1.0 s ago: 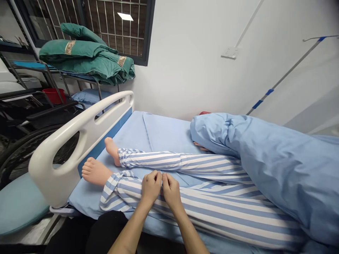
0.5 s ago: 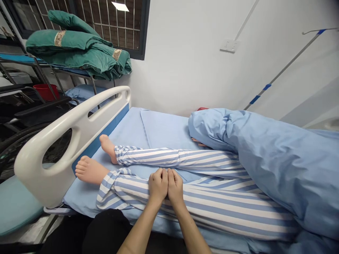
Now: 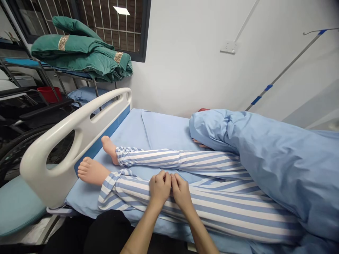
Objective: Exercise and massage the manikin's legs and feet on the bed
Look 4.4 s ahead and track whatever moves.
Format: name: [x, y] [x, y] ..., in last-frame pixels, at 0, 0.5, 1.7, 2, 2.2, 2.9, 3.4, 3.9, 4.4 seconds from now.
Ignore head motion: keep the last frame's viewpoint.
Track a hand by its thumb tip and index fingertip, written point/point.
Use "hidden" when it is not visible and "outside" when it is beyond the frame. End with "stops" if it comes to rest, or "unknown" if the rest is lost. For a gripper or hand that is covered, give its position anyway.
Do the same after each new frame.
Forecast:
left hand: [167, 173]/[168, 183] [176, 172]/[173, 181] [181, 175]/[181, 184] [187, 176]/[189, 185] [186, 177]/[187, 183] [190, 177]/[190, 185] [200, 182]/[202, 191] [214, 185]/[214, 197] [226, 189]/[225, 200]
right hand: [172, 175]/[174, 185] [179, 173]/[179, 183] [184, 179]/[184, 188] [193, 178]/[189, 186] [192, 177]/[190, 186] [201, 182]/[200, 194] [210, 181]/[208, 193] [223, 184]/[220, 195] [235, 190]/[234, 202]

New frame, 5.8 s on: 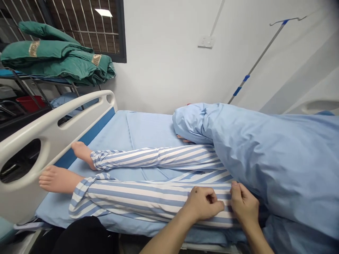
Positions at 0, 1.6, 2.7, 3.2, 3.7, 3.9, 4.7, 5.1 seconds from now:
left hand: [218, 202]/[211, 204] [112, 173]/[107, 182] [111, 172]/[106, 182] [111, 173]/[106, 182] [110, 172]/[104, 182] [106, 171]/[101, 180] [104, 168]/[106, 179] [105, 170]/[107, 178]

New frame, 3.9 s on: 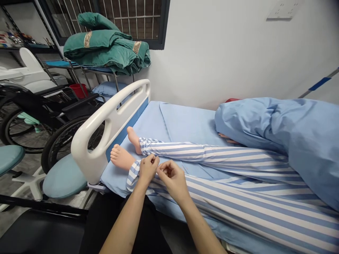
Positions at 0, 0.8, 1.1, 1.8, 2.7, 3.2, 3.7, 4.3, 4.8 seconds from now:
left hand: [157, 157]/[154, 164] [156, 154]/[158, 164] [155, 155]/[155, 163] [162, 156]/[164, 164] [172, 157]/[174, 166] [175, 160]/[174, 170] [180, 160]/[181, 169] [195, 162]/[194, 172] [200, 167]/[198, 176]
right hand: [158, 168]/[163, 170] [160, 157]/[161, 164] [161, 158]/[161, 164] [164, 156]/[163, 159] [176, 158]/[174, 167] [180, 160]/[180, 171] [186, 160]/[184, 170] [201, 163]/[199, 173] [213, 169]/[213, 181]

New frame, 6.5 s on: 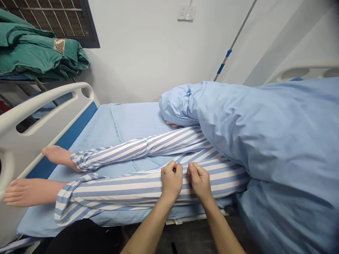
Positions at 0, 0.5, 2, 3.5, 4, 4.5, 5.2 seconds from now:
left hand: [178, 163]/[177, 175] [193, 162]/[191, 173] [182, 164]/[182, 173] unknown
right hand: [190, 163]/[193, 175] [200, 163]/[201, 175] [228, 159]/[230, 170] [71, 181]/[78, 189] [85, 171]/[84, 180] [84, 172]/[84, 182] [90, 169]/[91, 181]

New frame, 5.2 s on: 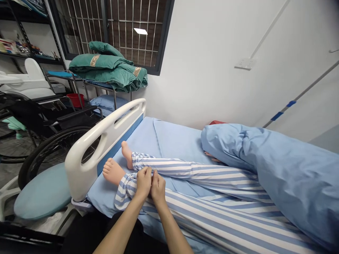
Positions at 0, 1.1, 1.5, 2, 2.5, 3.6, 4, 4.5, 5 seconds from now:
left hand: [150, 167]/[149, 175] [158, 173]/[158, 180] [162, 173]/[161, 181] [164, 176]/[165, 184] [173, 175]/[173, 183] [170, 175]/[173, 182] [173, 175]/[176, 182] [179, 180]/[181, 190] [185, 176]/[187, 187]
right hand: [155, 170]/[149, 180] [162, 174]/[157, 181] [166, 174]/[164, 182] [167, 175]/[167, 183] [175, 177]/[173, 179] [175, 177]/[171, 177] [179, 178]/[175, 179] [183, 178]/[186, 188] [189, 179]/[184, 186]

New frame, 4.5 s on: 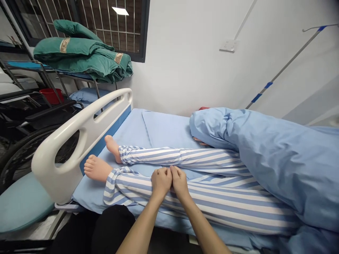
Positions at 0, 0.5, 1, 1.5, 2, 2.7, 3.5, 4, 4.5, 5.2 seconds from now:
left hand: [167, 169]/[170, 178] [172, 164]/[175, 174] [170, 167]/[173, 174] [174, 170]/[175, 180] [183, 171]/[185, 180] [184, 174]/[186, 181] [192, 176]/[194, 182] [205, 178]/[207, 188] [220, 184]/[219, 194] [240, 182]/[238, 192]
right hand: [170, 166]/[174, 176] [176, 167]/[172, 174] [174, 166]/[173, 175] [180, 170]/[182, 180] [186, 171]/[186, 179] [189, 179]/[188, 188] [199, 174]/[197, 183] [215, 177]/[214, 188] [228, 186]/[232, 200] [249, 191]/[252, 204]

